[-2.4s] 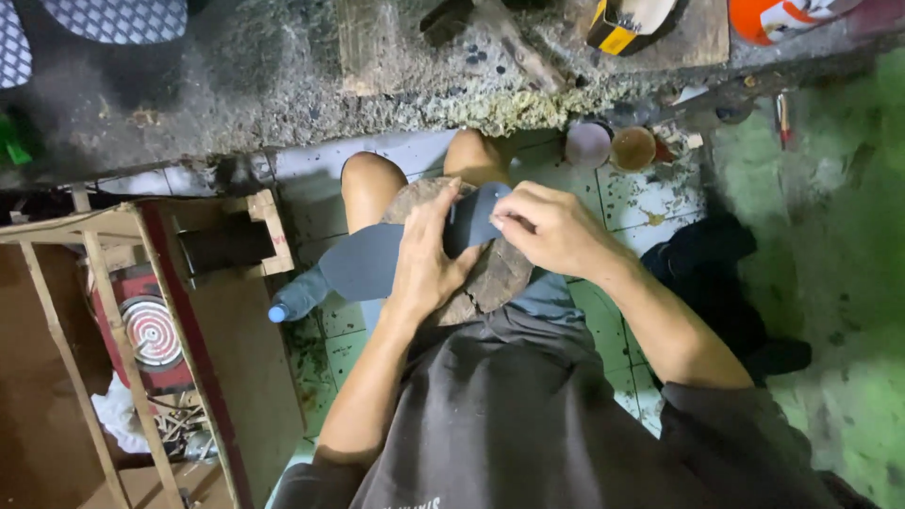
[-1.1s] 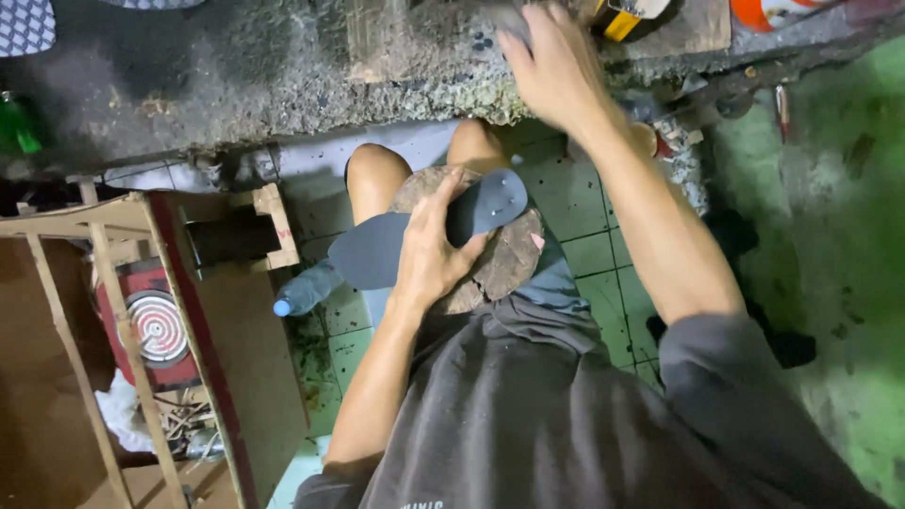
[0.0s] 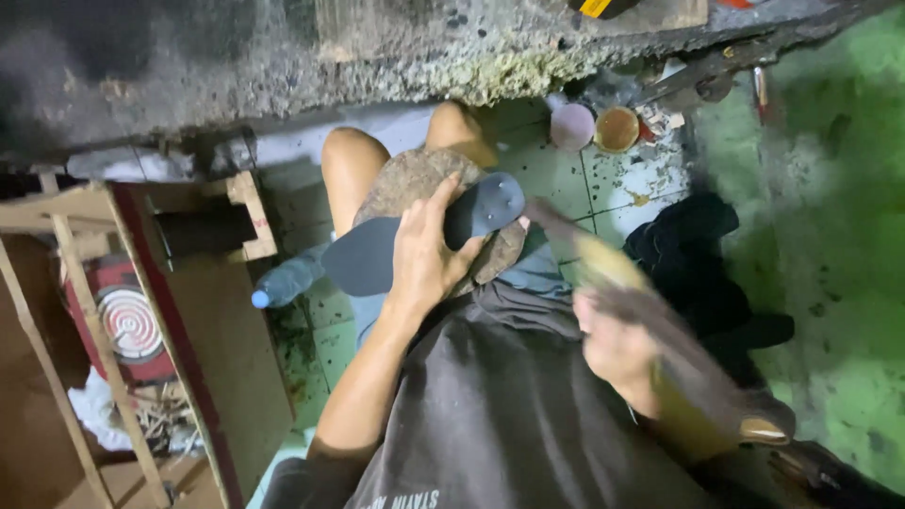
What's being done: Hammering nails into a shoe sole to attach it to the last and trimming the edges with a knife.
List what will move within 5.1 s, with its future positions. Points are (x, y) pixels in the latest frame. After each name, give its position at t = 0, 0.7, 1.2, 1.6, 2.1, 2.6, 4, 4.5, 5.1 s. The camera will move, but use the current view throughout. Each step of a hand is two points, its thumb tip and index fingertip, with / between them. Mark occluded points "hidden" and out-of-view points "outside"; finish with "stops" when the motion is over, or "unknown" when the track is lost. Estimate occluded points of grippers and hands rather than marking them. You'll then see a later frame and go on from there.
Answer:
dark shoe sole with nailed heel: (421, 240) (426, 236) (443, 223) (445, 218) (435, 219) (428, 225) (417, 238) (425, 230) (427, 228)
wooden-handled hammer: (622, 290) outside outside outside outside outside outside outside (629, 271)
small metal nail: hidden hidden hidden hidden hidden (432, 203) hidden (476, 190) (476, 190)
left hand: (479, 240)/(455, 173) (481, 236)/(455, 175) (469, 234)/(454, 173) (469, 243)/(457, 180) (425, 203)/(436, 188) (430, 204)/(438, 203) (471, 236)/(442, 160) (472, 238)/(444, 164) (469, 237)/(437, 155)
right hand: (566, 283)/(560, 273) outside outside outside (466, 165)/(454, 145) (445, 210)/(437, 201) (482, 204)/(475, 193) (483, 20)/outside (517, 243)/(520, 229)

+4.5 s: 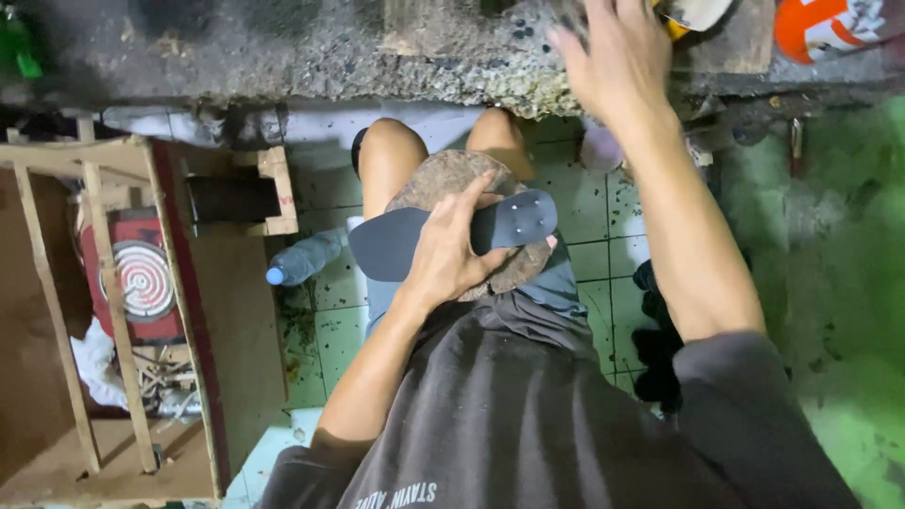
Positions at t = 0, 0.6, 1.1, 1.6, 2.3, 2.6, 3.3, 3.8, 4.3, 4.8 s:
dark shoe sole with nailed heel: (450, 235) (452, 233) (437, 232) (438, 234) (370, 245) (366, 241) (559, 253) (690, 267) stops
wooden-handled hammer: (568, 17) (657, 305) (564, 241) (581, 115) (577, 16) stops
left hand: (505, 252)/(490, 177) (501, 251)/(485, 167) (505, 255)/(485, 167) (506, 251)/(489, 171) (511, 253)/(492, 183) (514, 252)/(491, 177) (677, 336)/(784, 343) (626, 325)/(662, 297) (584, 272)/(592, 257) (548, 238)/(557, 222)
right hand: (551, 43)/(573, 8) (552, 265)/(555, 251) (566, 264)/(569, 256) (578, 141)/(598, 149) (513, 250)/(517, 205) (511, 220)/(526, 205) (688, 345)/(680, 334) (720, 349)/(703, 345) (562, 312)/(562, 307) (738, 44)/(680, 32)

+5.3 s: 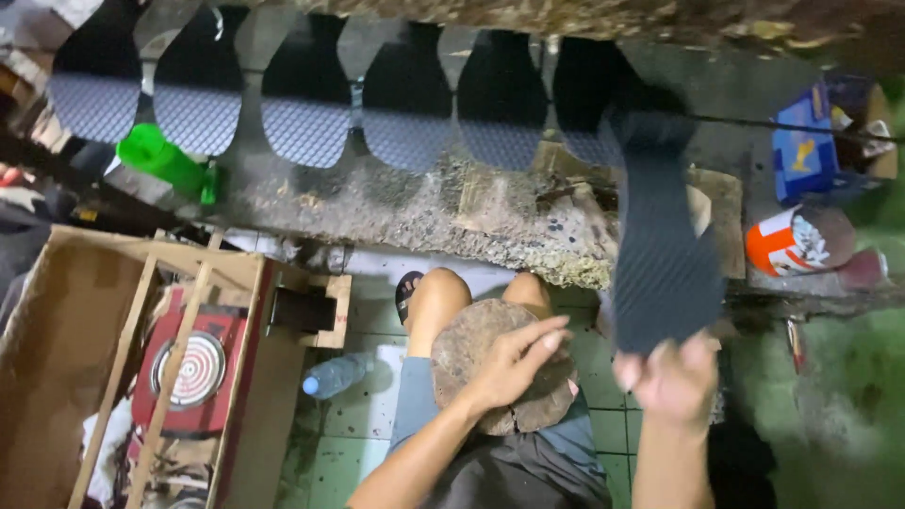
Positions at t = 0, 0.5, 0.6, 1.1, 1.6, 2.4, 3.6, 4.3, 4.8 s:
dark shoe sole: (660, 233) (492, 335) (527, 334) (493, 359) (488, 347) (497, 347) (483, 338) (478, 345) (474, 344)
small metal nail: hidden hidden hidden hidden hidden hidden (536, 356) (563, 345) (550, 349)
left hand: (553, 335)/(568, 316) (491, 304)/(515, 286) (541, 361)/(546, 305) (535, 381)/(544, 327) (527, 376)/(541, 317) (534, 379)/(549, 323) (532, 363)/(530, 365) (528, 365)/(532, 313) (529, 365)/(531, 309)
right hand: (661, 338)/(649, 313) (527, 410)/(512, 408) (569, 385)/(552, 380) (542, 365)/(554, 332) (529, 354)/(539, 341) (668, 219)/(661, 218) (544, 365)/(536, 356) (571, 341)/(568, 343) (555, 349)/(553, 345)

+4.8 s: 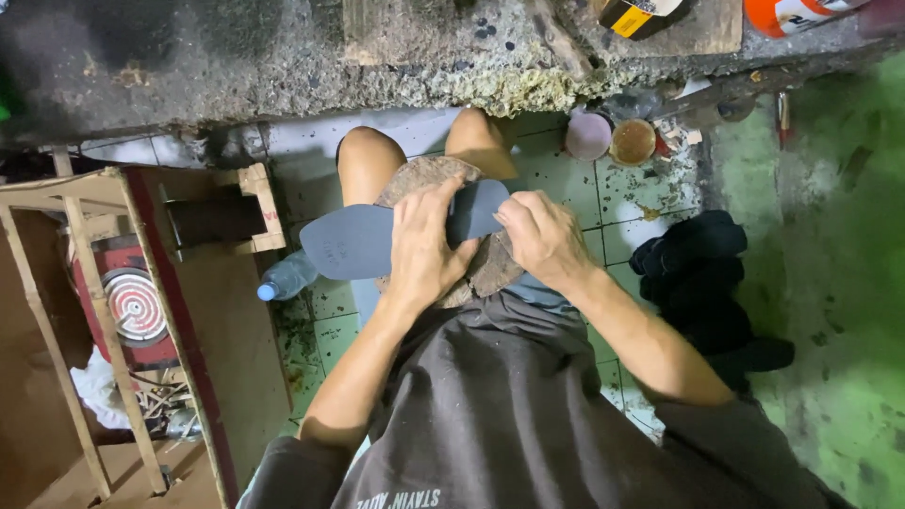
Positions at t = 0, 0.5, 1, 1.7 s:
wooden-handled hammer: (554, 31) (554, 31) (598, 222) (667, 357)
right hand: (504, 214)/(500, 210) (528, 49)/(559, 12) (591, 259)/(588, 251) (595, 336)/(597, 310)

